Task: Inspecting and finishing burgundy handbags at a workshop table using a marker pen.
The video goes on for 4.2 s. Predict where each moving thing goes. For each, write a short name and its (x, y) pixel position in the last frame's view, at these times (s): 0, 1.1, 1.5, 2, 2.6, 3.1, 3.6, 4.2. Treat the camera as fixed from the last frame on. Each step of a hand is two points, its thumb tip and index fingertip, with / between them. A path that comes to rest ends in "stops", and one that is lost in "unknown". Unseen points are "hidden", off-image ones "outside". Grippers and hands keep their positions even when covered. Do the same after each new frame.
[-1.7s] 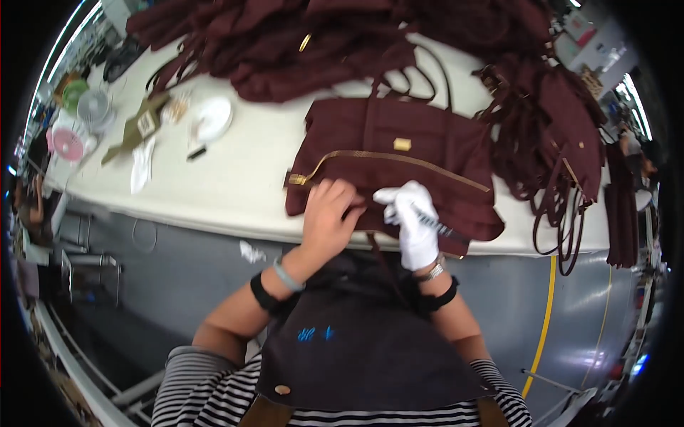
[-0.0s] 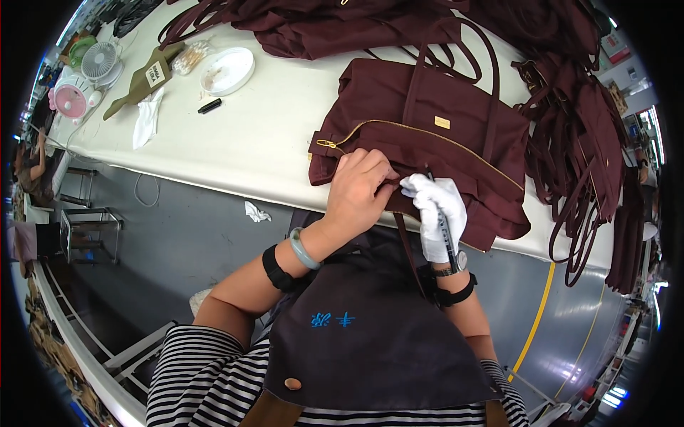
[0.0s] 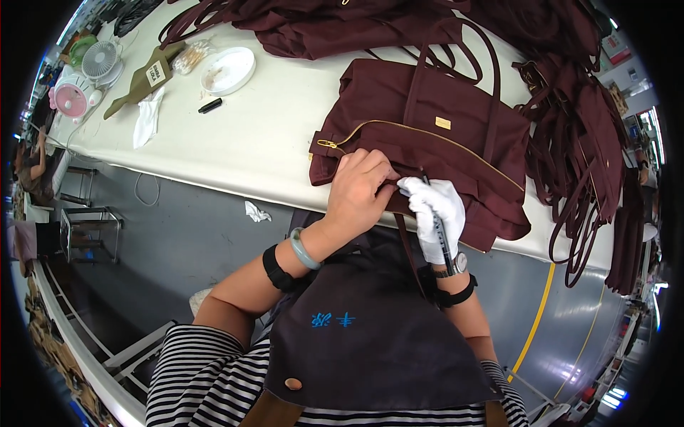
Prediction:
black marker pen: (439, 224) (429, 224) (436, 225) (458, 209) (453, 206) (434, 226) (436, 220) (411, 230)
right hand: (416, 198)/(413, 183) (399, 209)/(401, 193) (410, 205)/(408, 192) (424, 186)/(419, 184) (417, 183)/(420, 183) (402, 207)/(401, 186) (408, 197)/(405, 181) (390, 214)/(383, 201)

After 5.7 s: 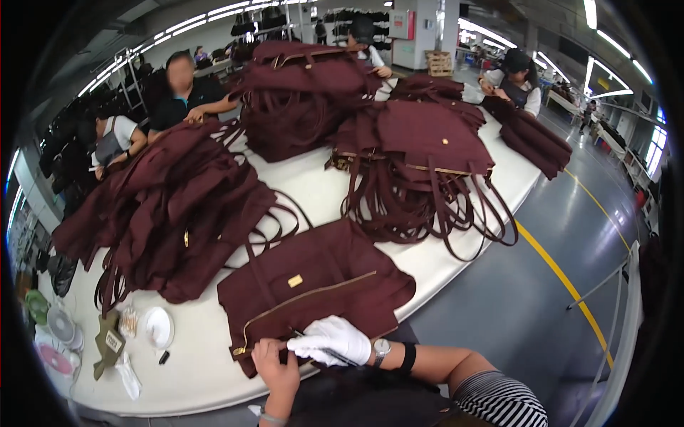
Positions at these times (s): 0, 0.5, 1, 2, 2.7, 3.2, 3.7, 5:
black marker pen: (329, 351) (335, 324) (335, 353) (337, 346) (337, 350) (396, 308) (397, 310) (382, 297)
burgundy handbag with gold zipper: (310, 297) (292, 292) (305, 299) (306, 289) (298, 296) (300, 296) (300, 298) hidden
left hand: (292, 351)/(285, 347) (295, 332)/(288, 329) (303, 348)/(298, 343) (298, 344)/(292, 338) (302, 339)/(296, 334) (323, 340)/(314, 325) (352, 325)/(342, 316) unknown
right hand: (310, 350)/(292, 343) (311, 324)/(300, 319) (319, 355)/(304, 352) (306, 339)/(310, 345) (319, 354)/(304, 348) (380, 294)/(372, 285) (381, 298)/(371, 285) (348, 297)/(349, 307)

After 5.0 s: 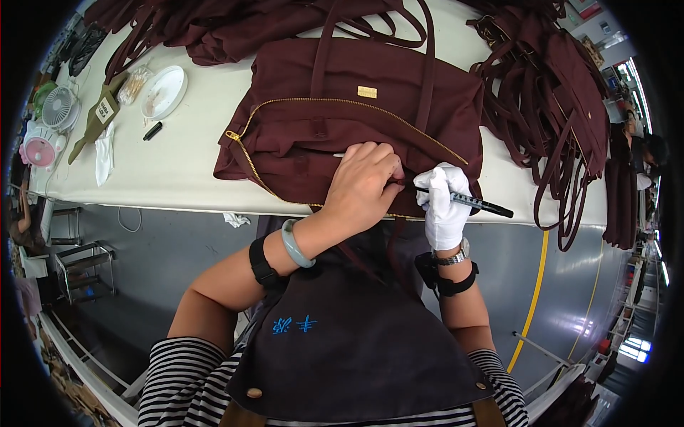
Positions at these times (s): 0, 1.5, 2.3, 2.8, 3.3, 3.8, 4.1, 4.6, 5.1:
black marker pen: (466, 200) (439, 220) (453, 219) (439, 223) (447, 228) (431, 236) (429, 227) (428, 231) (425, 215)
right hand: (431, 170)/(421, 181) (404, 200)/(402, 187) (415, 203)/(414, 191) (405, 204)/(407, 193) (420, 200)/(416, 188) (400, 204)/(394, 192) (400, 206)/(398, 193) (398, 205)/(397, 197) (396, 200)/(393, 185)

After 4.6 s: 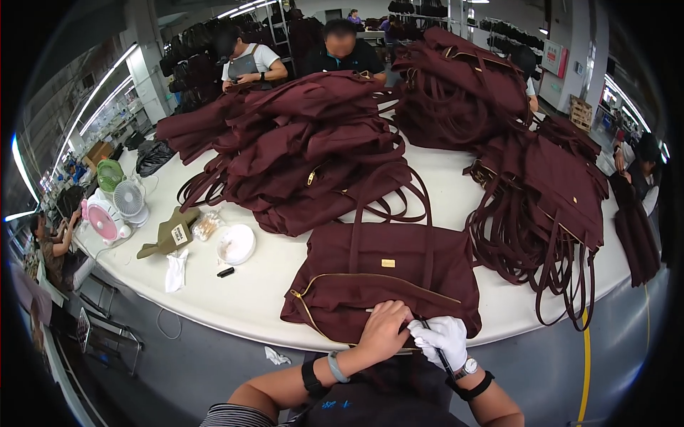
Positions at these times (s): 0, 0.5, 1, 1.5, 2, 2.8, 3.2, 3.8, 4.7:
black marker pen: (439, 351) (436, 340) (440, 343) (440, 341) (443, 344) (409, 321) (409, 322) (406, 324) (400, 339)
left hand: (404, 329)/(407, 320) (407, 318)/(406, 312) (411, 323)/(410, 316) (410, 321)/(410, 316) (415, 320)/(412, 315) (356, 301)/(359, 290) unknown
right hand: (415, 336)/(413, 330) (414, 333)/(410, 322) (420, 335)/(415, 325) (417, 334)/(418, 327) (425, 328)/(425, 323) (383, 307)/(383, 305) (379, 311)/(383, 305) (375, 312)/(380, 309) (378, 325)/(372, 318)

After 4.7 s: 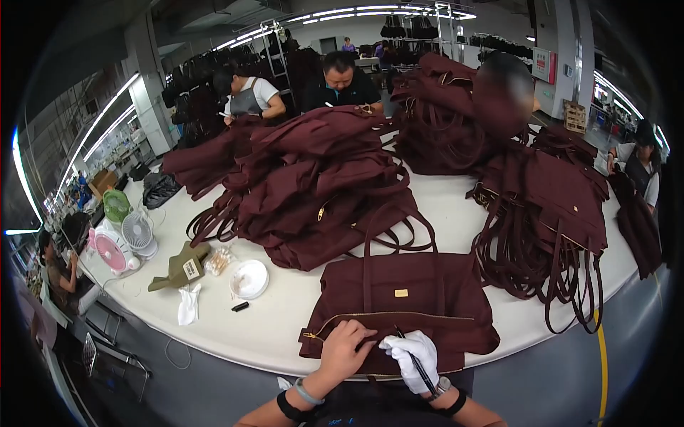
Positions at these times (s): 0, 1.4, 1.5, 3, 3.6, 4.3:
black marker pen: (417, 363) (555, 354) (555, 355) (556, 368) (549, 382) (595, 365)
burgundy handbag with gold zipper: (400, 312) (403, 310) (402, 310) (314, 134) (301, 135) (301, 135)
burgundy handbag with gold zipper: (564, 197) (564, 197) (564, 197) (564, 197) (564, 197) (560, 221)
left hand: (373, 343)/(374, 334) (355, 380)/(394, 356) (356, 377)/(394, 355) (292, 157)/(297, 127) (524, 286)/(536, 282) (557, 354)/(575, 331)
right hand: (394, 351)/(389, 345) (565, 330)/(572, 316) (565, 331)/(572, 316) (566, 341)/(572, 331) (554, 360)/(555, 350) (600, 356)/(596, 345)

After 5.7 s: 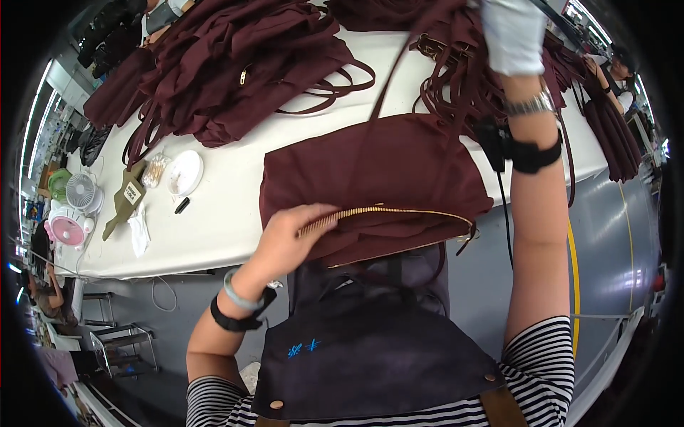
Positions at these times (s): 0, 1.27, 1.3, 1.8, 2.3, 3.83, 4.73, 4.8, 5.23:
black marker pen: (556, 19) (447, 184) (447, 185) (446, 187) (417, 189) (391, 170) (386, 174) (390, 174) (413, 199)
left hand: (332, 222)/(333, 209) (333, 226)/(340, 193) (339, 227)/(342, 186) (350, 208)/(350, 194) (354, 214)/(352, 199) (356, 219)/(353, 206) unknown
right hand: outside (420, 164)/(419, 157) (418, 165)/(417, 157) (419, 166)/(417, 158) (388, 181)/(384, 188) (360, 172)/(362, 183) (356, 177)/(359, 188) (360, 175)/(363, 186) (376, 189)/(370, 186)

